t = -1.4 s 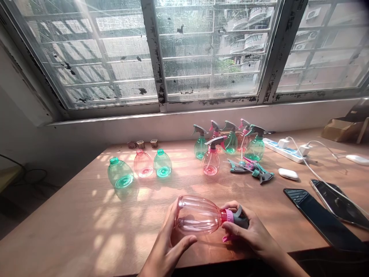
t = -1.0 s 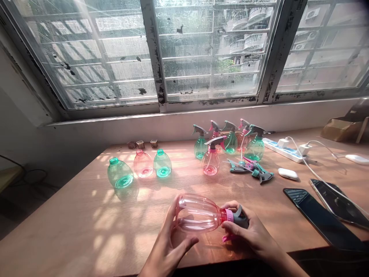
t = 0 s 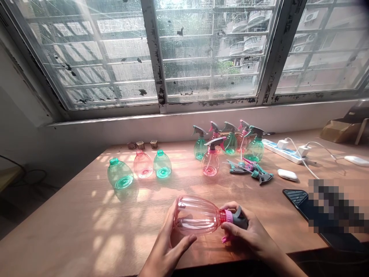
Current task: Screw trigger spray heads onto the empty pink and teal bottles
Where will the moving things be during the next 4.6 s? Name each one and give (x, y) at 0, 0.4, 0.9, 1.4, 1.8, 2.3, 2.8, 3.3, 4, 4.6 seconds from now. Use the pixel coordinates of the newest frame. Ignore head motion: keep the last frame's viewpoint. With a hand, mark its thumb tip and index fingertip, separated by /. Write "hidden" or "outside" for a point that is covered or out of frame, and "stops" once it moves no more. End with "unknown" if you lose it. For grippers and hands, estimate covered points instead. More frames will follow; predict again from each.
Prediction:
right hand: (221, 222)/(222, 215) (220, 225)/(221, 216) (221, 222)/(221, 214) (220, 225)/(221, 217) (221, 227)/(220, 217) (223, 221)/(222, 214) (226, 215)/(223, 209) (225, 216)/(223, 210) (224, 219)/(223, 213) (223, 220)/(222, 214)

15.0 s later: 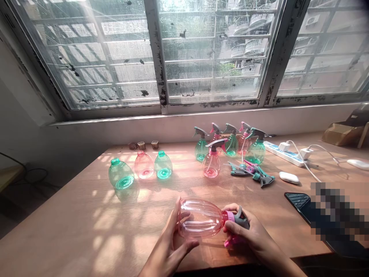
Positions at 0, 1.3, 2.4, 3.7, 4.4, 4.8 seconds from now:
left hand: (191, 238)/(178, 201) (191, 237)/(178, 201) (190, 237)/(178, 199) (188, 231)/(183, 201) (184, 225)/(184, 217) (184, 226)/(186, 215)

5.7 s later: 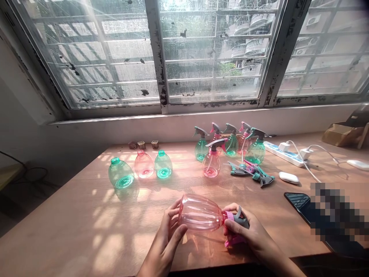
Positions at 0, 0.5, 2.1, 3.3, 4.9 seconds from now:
pink spray bottle with grey and pink trigger head: (208, 215) (208, 215) (203, 225) (207, 225) (199, 246)
left hand: (183, 223)/(186, 212) (184, 226)/(185, 216) (182, 230)/(179, 203) (198, 257)/(180, 201) (157, 230)/(166, 221)
right hand: (224, 220)/(224, 217) (224, 220)/(224, 219) (223, 235)/(221, 227) (225, 225)/(224, 221) outside/(214, 236)

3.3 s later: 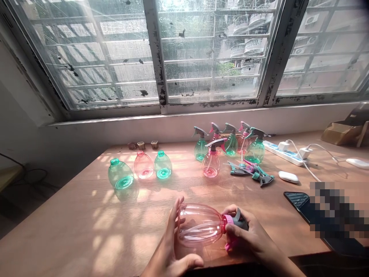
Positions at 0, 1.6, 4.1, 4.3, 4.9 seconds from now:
pink spray bottle with grey and pink trigger head: (207, 225) (199, 246) (272, 158) stops
empty teal bottle: (163, 165) (163, 165) (163, 165) (163, 165) (169, 197)
left hand: (198, 257)/(180, 202) (156, 230)/(166, 221) (145, 185)/(149, 198) (166, 154)/(160, 147) (172, 188)/(173, 172)
right hand: (225, 225)/(224, 221) outside/(215, 236) unknown

